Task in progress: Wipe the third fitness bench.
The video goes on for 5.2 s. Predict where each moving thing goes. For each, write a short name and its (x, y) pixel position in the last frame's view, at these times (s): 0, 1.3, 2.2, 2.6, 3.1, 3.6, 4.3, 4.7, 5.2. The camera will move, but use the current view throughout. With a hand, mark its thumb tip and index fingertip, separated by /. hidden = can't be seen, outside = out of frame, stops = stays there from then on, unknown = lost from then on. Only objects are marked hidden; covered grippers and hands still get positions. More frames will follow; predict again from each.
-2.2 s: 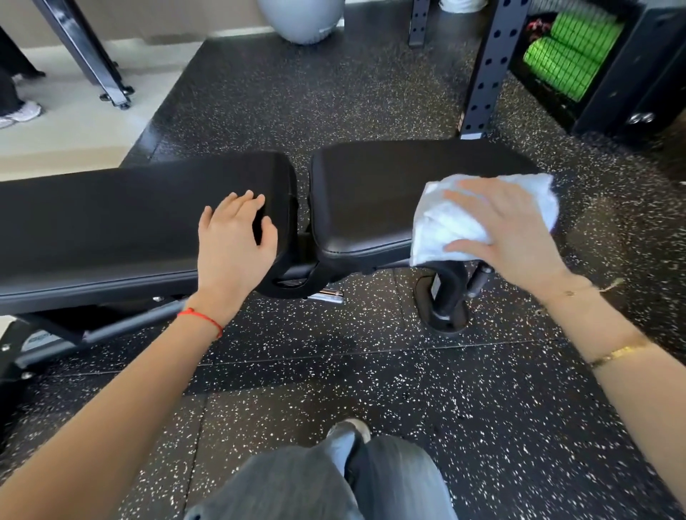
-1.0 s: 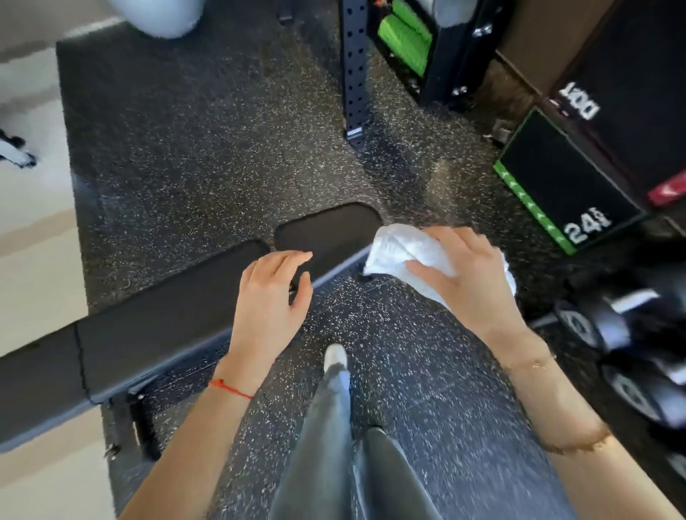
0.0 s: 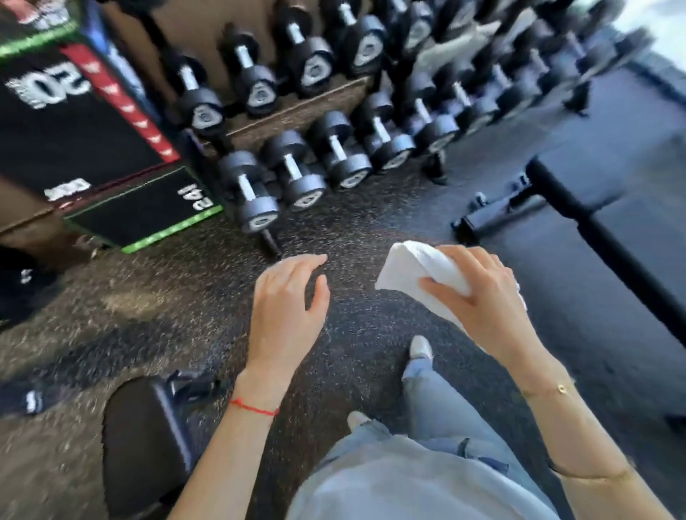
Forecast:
white cleaning cloth: (439, 279) (675, 68) (629, 147) (568, 191) (578, 189) (587, 186) (582, 181) (558, 186) (556, 192)
left hand: (319, 277)/(323, 257) (601, 21)/(611, 18) (581, 124)/(587, 124) (546, 161)/(553, 157) stops
right hand: (426, 281)/(433, 255) (674, 59)/(685, 61) (626, 140)/(628, 146) (555, 188)/(568, 182) (573, 183)/(585, 177) (583, 179)/(597, 173) (572, 175)/(584, 167) (540, 186)/(553, 173) (545, 192)/(554, 178)

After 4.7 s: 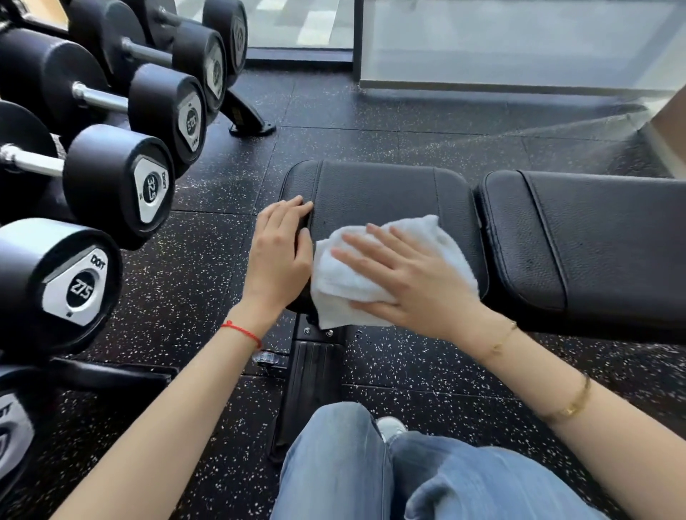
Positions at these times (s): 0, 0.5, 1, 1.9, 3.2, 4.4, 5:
white cleaning cloth: (388, 270) (401, 285) (370, 291) (368, 284) (432, 190) (544, 222) (579, 250)
left hand: (301, 231)/(305, 206) (296, 226)/(304, 209) (290, 230)/(302, 208) (288, 229)/(304, 209) (314, 230)/(309, 208) (467, 233)/(452, 204) (463, 234)/(453, 204)
right hand: (356, 301)/(346, 249) (376, 300)/(363, 262) (341, 306)/(337, 259) (332, 304)/(333, 256) (415, 188)/(423, 162) (524, 216)/(521, 184) (559, 254)/(538, 219)

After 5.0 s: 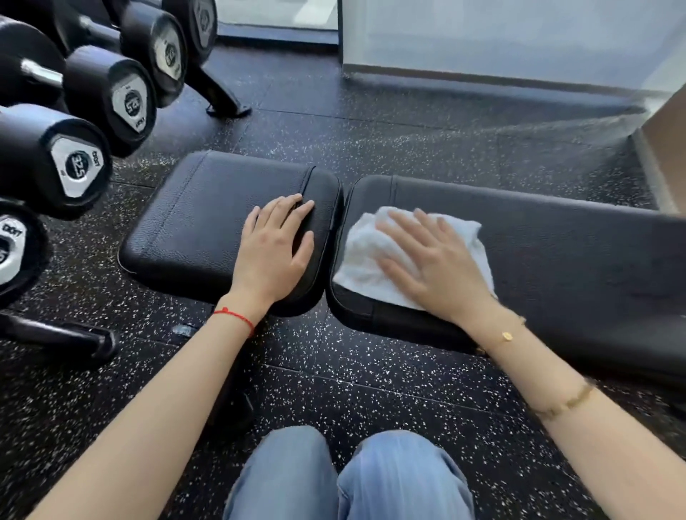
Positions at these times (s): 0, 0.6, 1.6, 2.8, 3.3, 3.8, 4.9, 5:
white cleaning cloth: (409, 257) (453, 293) (423, 300) (380, 310) (381, 306) (407, 236) (472, 288) (494, 291)
left hand: (308, 232)/(306, 202) (309, 230)/(308, 203) (310, 230)/(308, 203) (309, 230)/(306, 202) (309, 231)/(306, 202) (309, 230)/(307, 202) (372, 241)/(373, 214) (398, 246)/(398, 217)
right hand: (384, 259)/(382, 223) (421, 296)/(426, 251) (391, 314)/(387, 261) (346, 321)/(340, 281) (346, 319)/(340, 280) (383, 223)/(392, 192) (457, 276)/(460, 243) (482, 278)/(484, 244)

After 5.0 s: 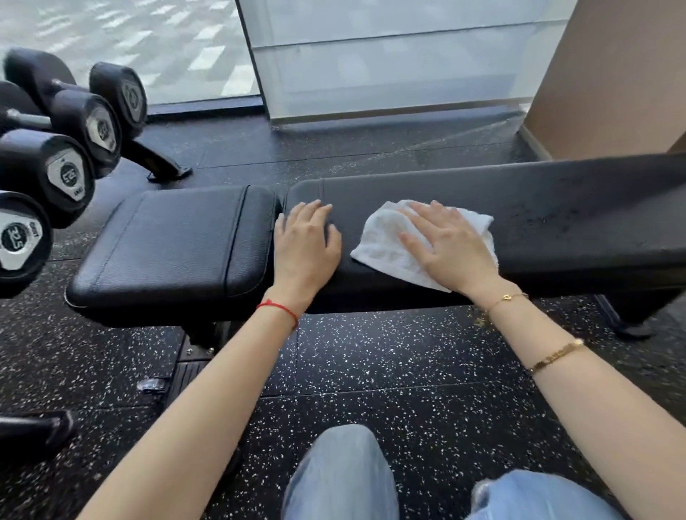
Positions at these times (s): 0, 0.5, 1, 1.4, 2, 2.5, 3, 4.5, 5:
white cleaning cloth: (420, 243) (413, 212) (446, 213) (474, 265) (447, 271) (454, 269) (444, 233) (594, 189) (633, 254)
left hand: (330, 224)/(326, 202) (349, 226)/(339, 205) (347, 223)/(337, 204) (349, 224)/(338, 205) (348, 223)/(338, 205) (349, 223)/(339, 204) (350, 223)/(340, 205) (480, 218)/(470, 198) (475, 219)/(466, 197)
right hand: (406, 233)/(402, 209) (392, 210)/(382, 190) (427, 210)/(417, 188) (448, 283)/(429, 244) (422, 300)/(405, 262) (429, 292)/(417, 248) (424, 227)/(416, 202) (583, 179)/(564, 162) (603, 284)/(585, 241)

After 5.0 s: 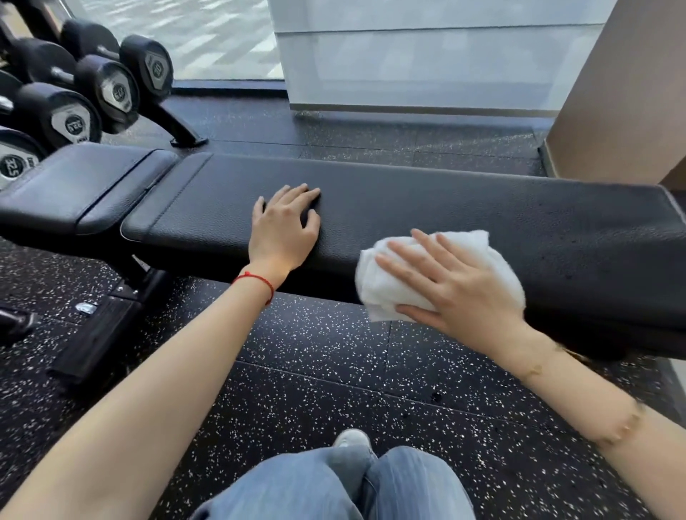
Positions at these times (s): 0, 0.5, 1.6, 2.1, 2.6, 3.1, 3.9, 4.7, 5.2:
white cleaning cloth: (437, 274) (409, 276) (530, 214) (593, 240) (571, 288) (580, 314) (543, 242) (568, 268) (663, 275)
left hand: (311, 209)/(316, 188) (311, 210)/(315, 188) (381, 208)/(378, 182) (424, 216)/(416, 191) (425, 216)/(417, 193) (424, 217)/(417, 193) (424, 218)/(418, 192) (426, 219)/(423, 198) (535, 228)/(520, 201)
right hand: (399, 299)/(390, 249) (375, 297)/(364, 249) (516, 192)/(528, 179) (576, 220)/(581, 204) (536, 293)/(525, 246) (528, 331)/(531, 287) (511, 227)/(526, 199) (544, 250)/(552, 223) (644, 249)/(658, 226)

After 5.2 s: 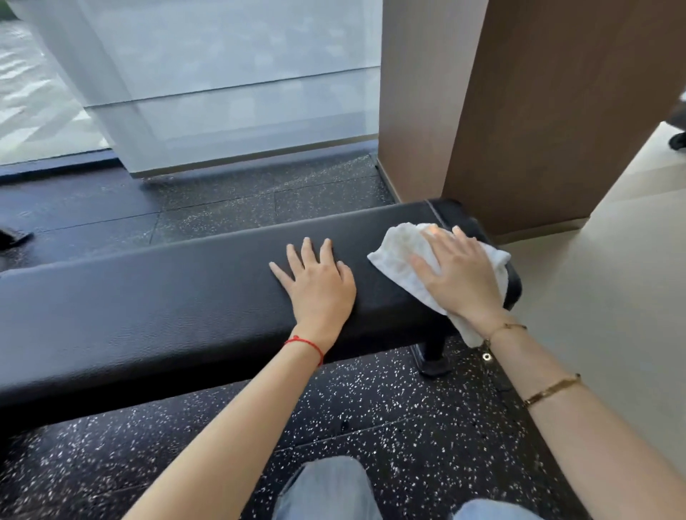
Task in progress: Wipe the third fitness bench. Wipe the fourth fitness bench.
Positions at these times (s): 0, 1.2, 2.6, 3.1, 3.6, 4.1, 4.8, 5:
white cleaning cloth: (435, 269) (480, 293) (414, 226) outside outside outside outside outside
left hand: (338, 262)/(325, 240) (336, 261)/(326, 238) (335, 261)/(319, 242) outside outside outside outside outside
right hand: (415, 255)/(424, 232) (459, 326)/(439, 283) (408, 229)/(384, 215) outside outside outside outside outside

